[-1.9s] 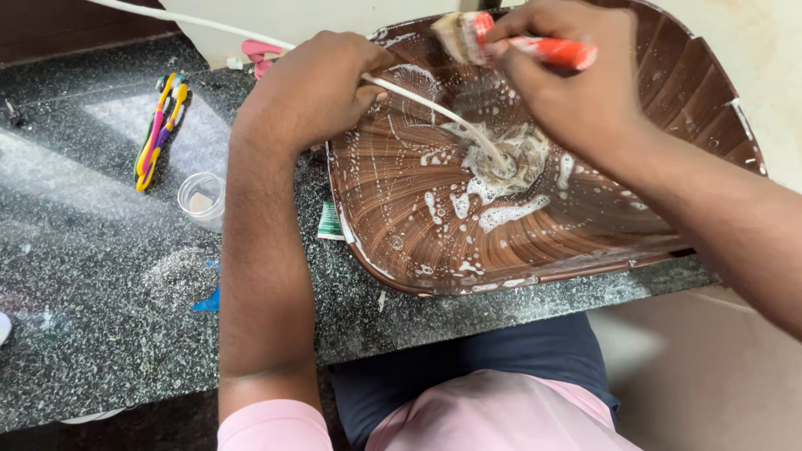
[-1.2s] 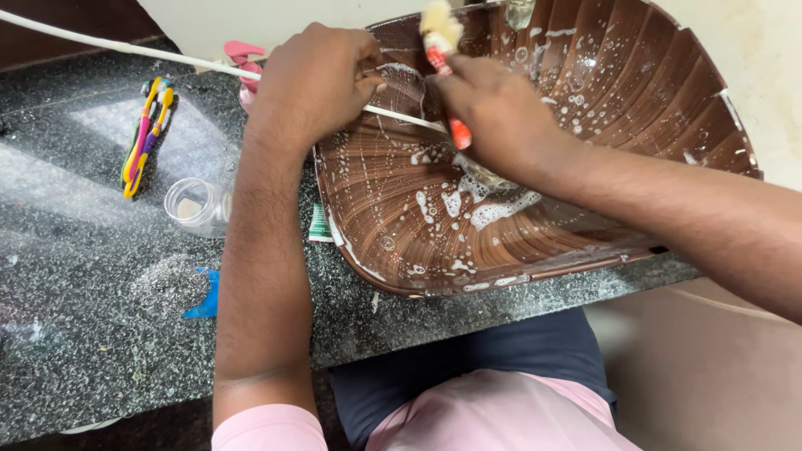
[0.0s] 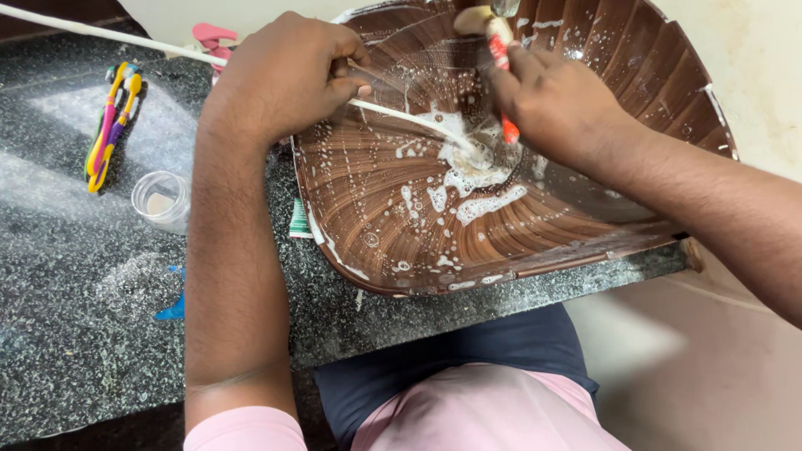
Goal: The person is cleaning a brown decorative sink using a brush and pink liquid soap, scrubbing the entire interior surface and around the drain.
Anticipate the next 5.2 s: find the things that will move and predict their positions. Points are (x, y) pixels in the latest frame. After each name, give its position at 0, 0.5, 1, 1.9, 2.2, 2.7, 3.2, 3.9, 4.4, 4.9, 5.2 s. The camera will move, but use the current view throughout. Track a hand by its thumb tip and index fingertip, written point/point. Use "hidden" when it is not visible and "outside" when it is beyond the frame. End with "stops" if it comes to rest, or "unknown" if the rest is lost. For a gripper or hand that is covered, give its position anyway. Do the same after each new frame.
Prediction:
red-handled paintbrush: (500, 65) (435, 90) (543, 58) (524, 65) (522, 66) (515, 77) (530, 61) (511, 77) (545, 28) (521, 65) (551, 35)
thin white hose: (223, 63) (267, 40) (289, 38) (298, 45) (297, 49) (296, 53) (296, 57) (300, 59) (292, 58) stops
left hand: (365, 89)/(357, 66) (383, 114)/(388, 78) (385, 118)/(370, 87) (393, 126)/(386, 84) (394, 129)/(392, 82) (394, 134)/(391, 90) (393, 136)/(392, 95) (395, 138)/(390, 96) (394, 138)/(394, 91) (396, 137)/(390, 101) (398, 137)/(384, 107)
right hand: (503, 105)/(505, 73) (462, 123)/(440, 108) (544, 42)/(546, 39) (522, 74)/(536, 51) (514, 73)/(520, 62) (514, 81)/(528, 71) (523, 57)/(544, 49) (508, 65)/(516, 65) (535, 33)/(538, 34) (534, 51)/(532, 48) (531, 45)/(535, 32)

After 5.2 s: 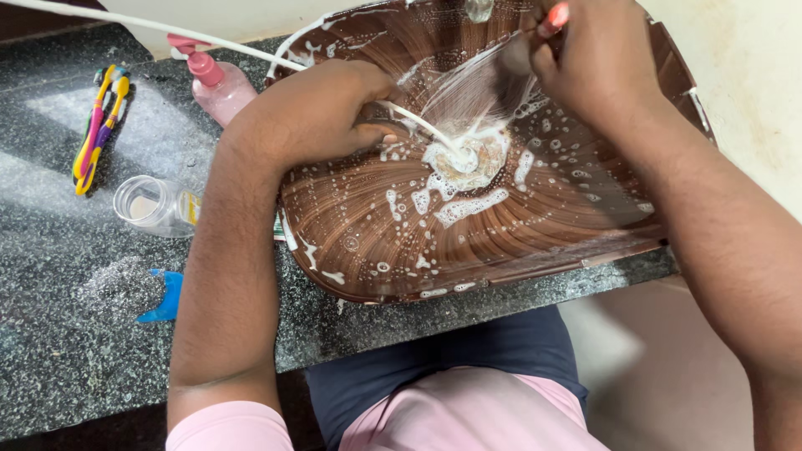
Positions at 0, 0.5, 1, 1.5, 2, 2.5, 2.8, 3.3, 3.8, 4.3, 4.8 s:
red-handled paintbrush: (541, 38) (525, 77) (501, 99) (470, 118) (509, 77) (501, 81) (466, 117) (472, 108) (508, 76) (509, 74) (486, 100)
thin white hose: (282, 60) (298, 53) (354, 54) (326, 61) (329, 62) (338, 67) (335, 72) (335, 67) (342, 62) (338, 65) (328, 71)
left hand: (389, 138)/(376, 107) (382, 138)/(386, 93) (382, 135)/(394, 65) (425, 136)/(432, 71) (474, 120)/(455, 71) (477, 138)/(475, 65) (484, 133)/(485, 44) (475, 132)/(473, 59) (476, 137)/(468, 70) (473, 132)/(468, 63) (481, 129)/(469, 80)
right hand: (522, 47)/(525, 35) (520, 84)/(512, 79) (487, 129)/(491, 104) (456, 153)/(454, 139) (512, 85)/(516, 73) (504, 98)/(509, 83) (454, 150)/(451, 131) (462, 136)/(460, 124) (493, 97)/(505, 77) (491, 94)/(505, 78) (474, 103)/(482, 84)

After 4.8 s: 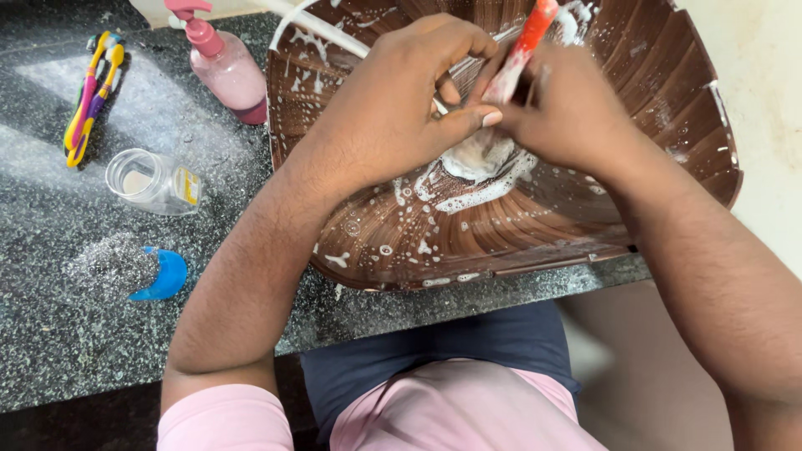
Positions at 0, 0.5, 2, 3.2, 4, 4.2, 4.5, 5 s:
red-handled paintbrush: (505, 81) (505, 82) (519, 76) (529, 62) (513, 76) (522, 61) (542, 51) (524, 51)
left hand: (503, 114)/(494, 59) (496, 115)/(492, 49) (496, 118)/(492, 56) (487, 120)/(482, 61) (489, 121)/(482, 58) (482, 117)/(471, 63) (487, 114)/(474, 58) (481, 112)/(467, 59)
right hand: (491, 84)/(502, 64) (482, 118)/(486, 95) (498, 96)/(496, 87) (511, 76)/(527, 46) (490, 92)/(507, 80) (488, 84)/(496, 74) (524, 38)/(535, 40) (501, 62)/(512, 56)

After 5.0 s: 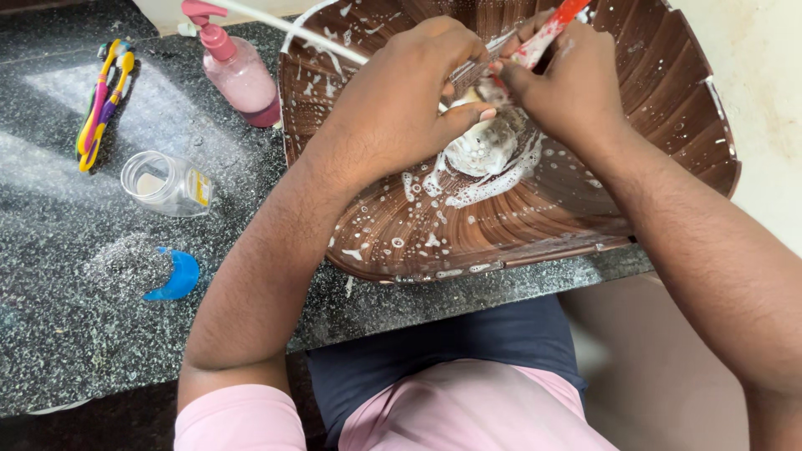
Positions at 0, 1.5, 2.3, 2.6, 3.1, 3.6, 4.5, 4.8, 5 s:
red-handled paintbrush: (526, 55) (470, 92) outside (552, 33) (475, 86) (498, 40) (456, 44) (595, 18) (706, 13)
thin white hose: (336, 48) (311, 27) (329, 32) (326, 30) (313, 22) stops
left hand: (487, 112)/(473, 62) (475, 97)/(465, 18) (466, 146)/(449, 49) (467, 158)/(457, 57) (466, 200)/(507, 92) (451, 208)/(458, 147) (452, 168)/(433, 99) (460, 172)/(431, 100) (461, 170)/(421, 107)
right hand: (504, 65)/(515, 60) (464, 94)/(460, 63) outside (544, 43)/(550, 24) (464, 114)/(452, 84) (487, 49)/(485, 32) (449, 67)/(441, 44) (597, 37)/(590, 10) (682, 27)/(694, 13)

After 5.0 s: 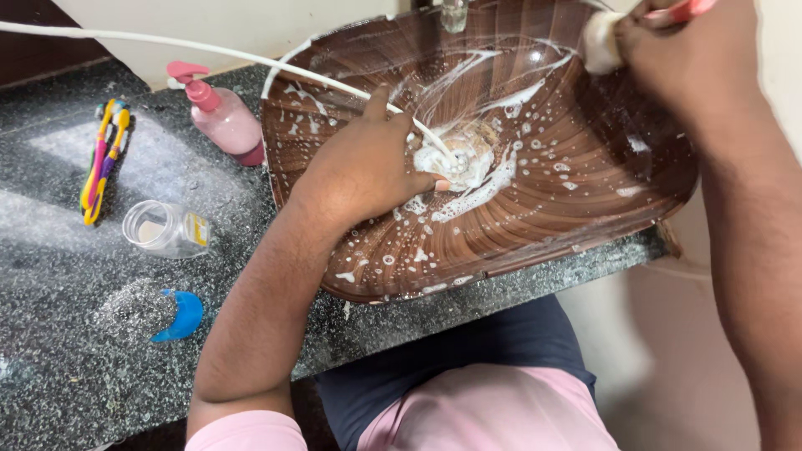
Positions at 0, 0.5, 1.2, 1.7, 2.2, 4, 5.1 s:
red-handled paintbrush: (645, 23) (595, 46) (627, 98) (586, 79) (580, 131) hidden (564, 51)
left hand: (434, 187)/(392, 131) (452, 155)/(431, 104) (475, 183)/(482, 105) (521, 201)/(521, 109) (543, 255)/(555, 127) (527, 232)/(509, 122) (514, 216)/(504, 115)
right hand: (625, 37)/(634, 24) (602, 62)/(599, 39) (632, 120)/(649, 119) (582, 84)/(587, 71) (570, 155)/(563, 126) unknown

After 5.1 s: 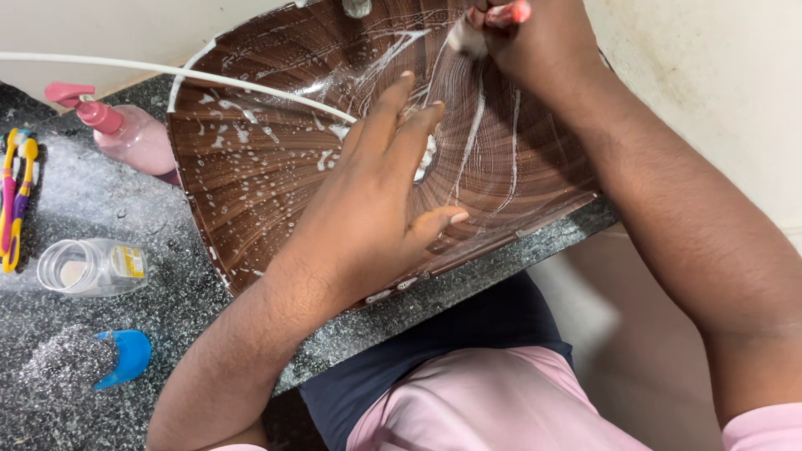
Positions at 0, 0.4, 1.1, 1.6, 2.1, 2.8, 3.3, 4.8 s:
red-handled paintbrush: (491, 23) (460, 96) (462, 85) (459, 95) (456, 85) (462, 85) (461, 78) (451, 122)
left hand: (453, 211)/(427, 103) (410, 176)/(414, 92) (408, 174)/(405, 91) (400, 177)/(398, 94) (398, 170)/(402, 97) (404, 174)/(406, 104) (408, 174)/(403, 103) (435, 185)/(423, 108)
right hand: (486, 30)/(483, 20) (442, 122)/(437, 100) (448, 103)/(449, 93) (447, 126)/(439, 118) (443, 119)/(436, 108) (454, 119)/(440, 109) (461, 102)/(448, 96) (434, 166)/(414, 151)

